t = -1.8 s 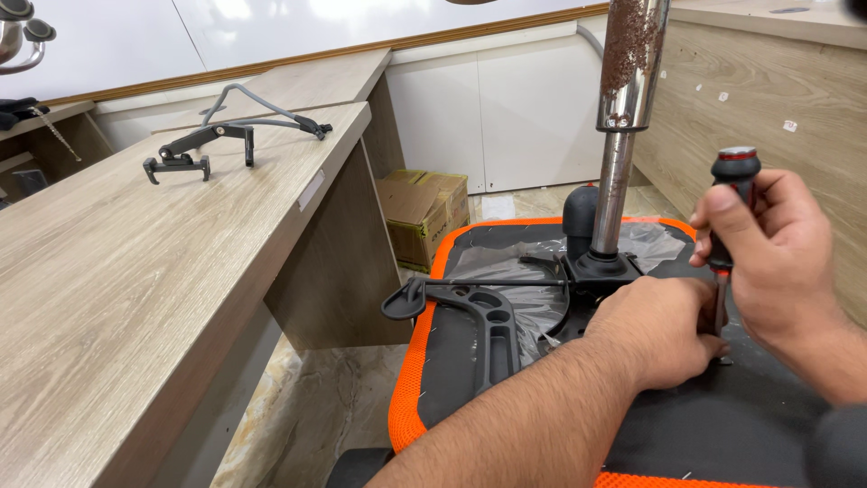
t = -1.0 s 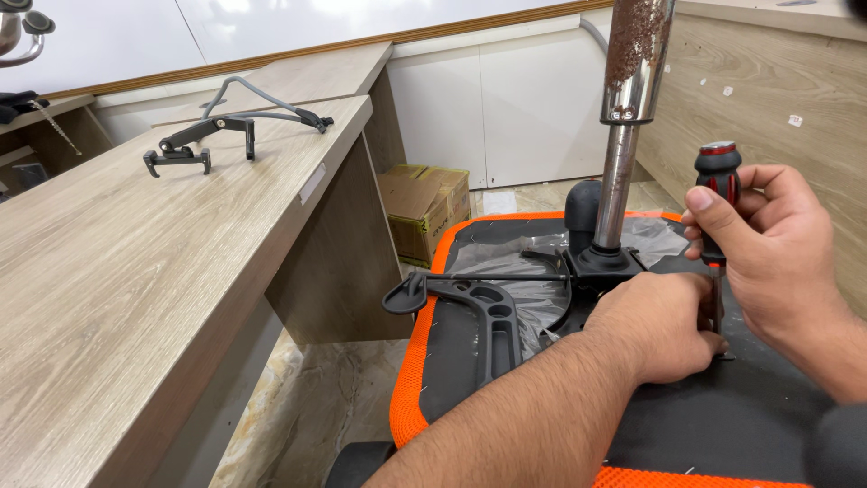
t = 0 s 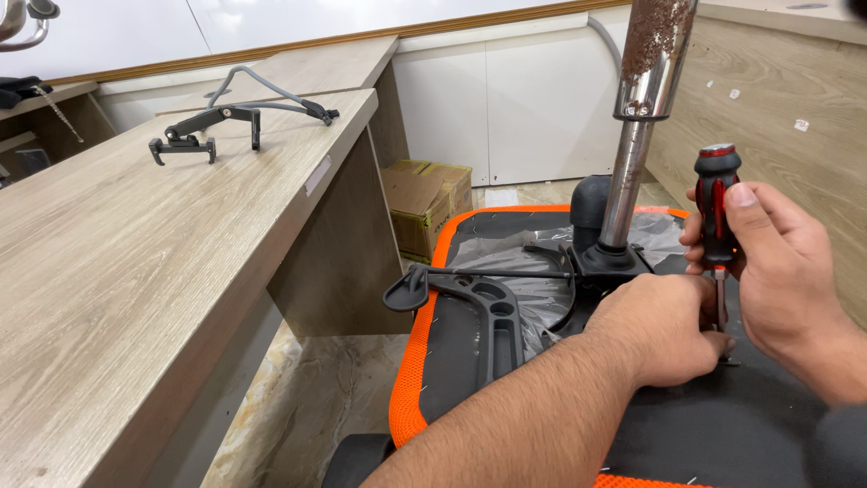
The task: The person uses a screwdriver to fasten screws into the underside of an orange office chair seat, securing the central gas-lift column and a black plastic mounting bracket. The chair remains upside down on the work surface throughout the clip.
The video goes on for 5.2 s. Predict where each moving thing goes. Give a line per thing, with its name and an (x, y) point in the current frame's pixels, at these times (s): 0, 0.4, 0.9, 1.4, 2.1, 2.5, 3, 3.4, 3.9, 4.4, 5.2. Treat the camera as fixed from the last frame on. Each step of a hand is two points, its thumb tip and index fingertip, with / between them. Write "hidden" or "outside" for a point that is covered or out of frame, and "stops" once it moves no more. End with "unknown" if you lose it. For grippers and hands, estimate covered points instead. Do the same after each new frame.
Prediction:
black and red screwdriver: (717, 237) (716, 237) (708, 231) (707, 227) (697, 233) (703, 227) (691, 233) (690, 232) (702, 218) (715, 221) (737, 221)
right hand: (740, 189)/(696, 200) (738, 188)/(695, 201) (698, 200)/(705, 181) (703, 192)/(678, 183) (687, 194)/(663, 187) (696, 183)/(673, 179) (689, 187)/(673, 179) (685, 187)/(665, 181) (717, 160)/(661, 167) (730, 162)/(680, 161) (714, 178)/(733, 152)

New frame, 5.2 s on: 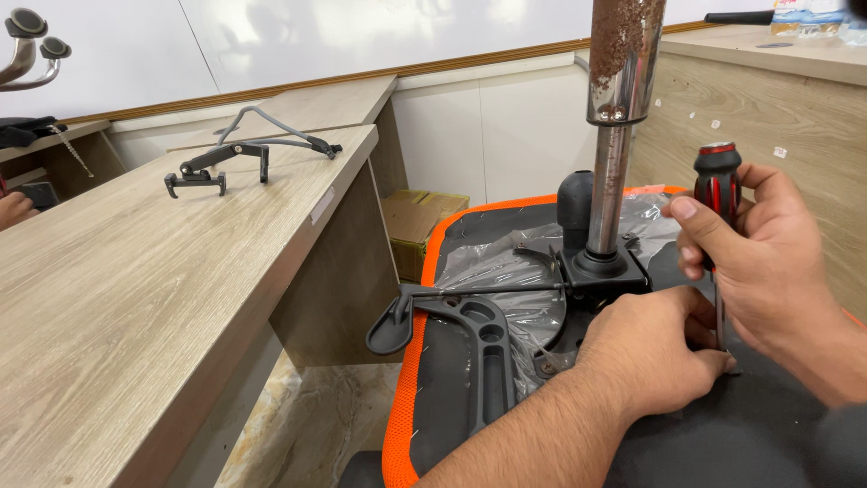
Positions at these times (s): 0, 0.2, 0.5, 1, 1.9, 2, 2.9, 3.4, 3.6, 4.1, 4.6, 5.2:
left hand: (728, 372)/(706, 331) (724, 372)/(703, 332) (723, 373)/(704, 334) (728, 374)/(704, 342) (725, 373)/(704, 335) (724, 372)/(704, 334) (718, 373)/(704, 333) (720, 372)/(706, 335) (716, 372)/(706, 334) stops
right hand: (692, 200)/(709, 177) (737, 184)/(694, 179) (715, 182)/(698, 182) (710, 179)/(678, 196) (690, 148)/(702, 194) (655, 159)/(696, 203) (663, 165)/(699, 201) (663, 172)/(706, 211) (673, 162)/(715, 202) (666, 165)/(713, 205) (662, 160)/(704, 202) (647, 165)/(682, 206)

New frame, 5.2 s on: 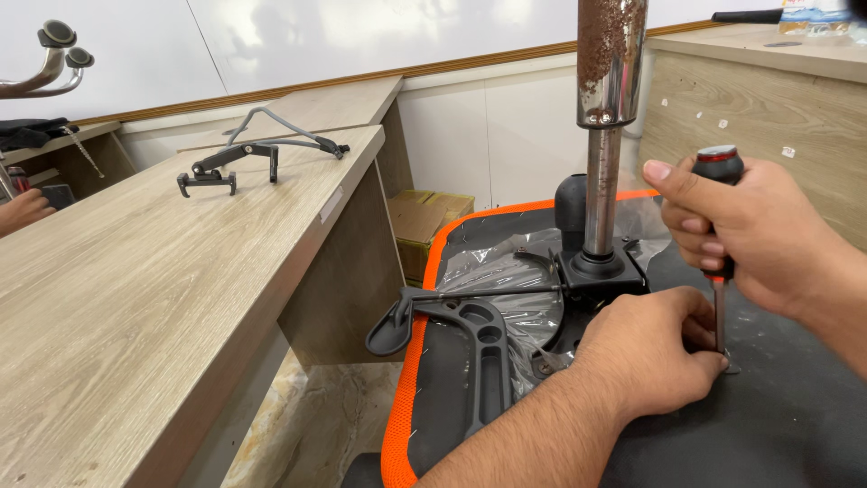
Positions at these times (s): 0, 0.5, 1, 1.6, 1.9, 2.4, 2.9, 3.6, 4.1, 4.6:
black and red screwdriver: (718, 247) (725, 244) (731, 241) (747, 245) (806, 243) (797, 227) (761, 236) (745, 241) (742, 239) (739, 245)
left hand: (717, 370)/(708, 334) (684, 343)/(690, 319) (642, 312)/(636, 287) (649, 303)/(640, 280) (602, 271)/(591, 258) (599, 280)/(588, 281) (595, 331)/(587, 324) (602, 324)/(602, 319) (608, 314)/(599, 311) (591, 313)/(594, 306)
right hand: (654, 162)/(689, 203) (671, 151)/(717, 202) (719, 159)/(697, 199) (741, 171)/(726, 154) (860, 146)/(826, 169) (863, 177)/(833, 184) (821, 153)/(777, 190) (789, 153)/(753, 188) (795, 156)/(755, 192) (787, 159)/(744, 194)

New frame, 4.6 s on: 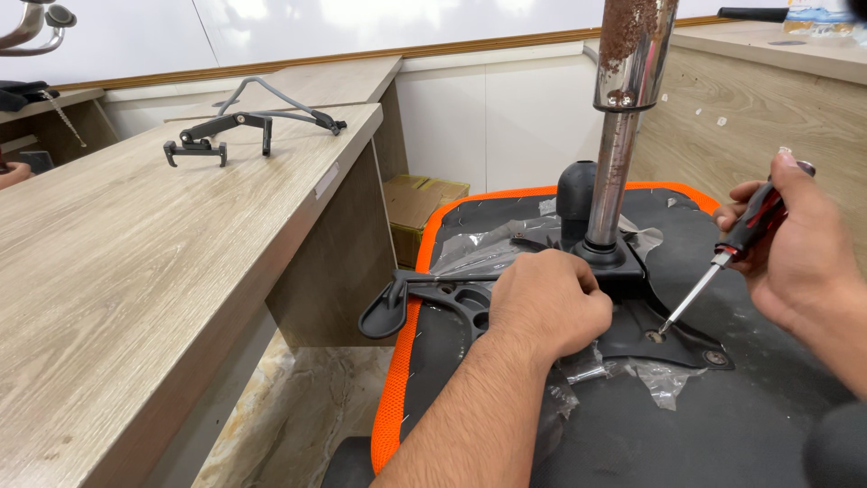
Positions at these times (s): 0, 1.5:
left hand: (591, 303)/(593, 296) (568, 313)/(577, 303)

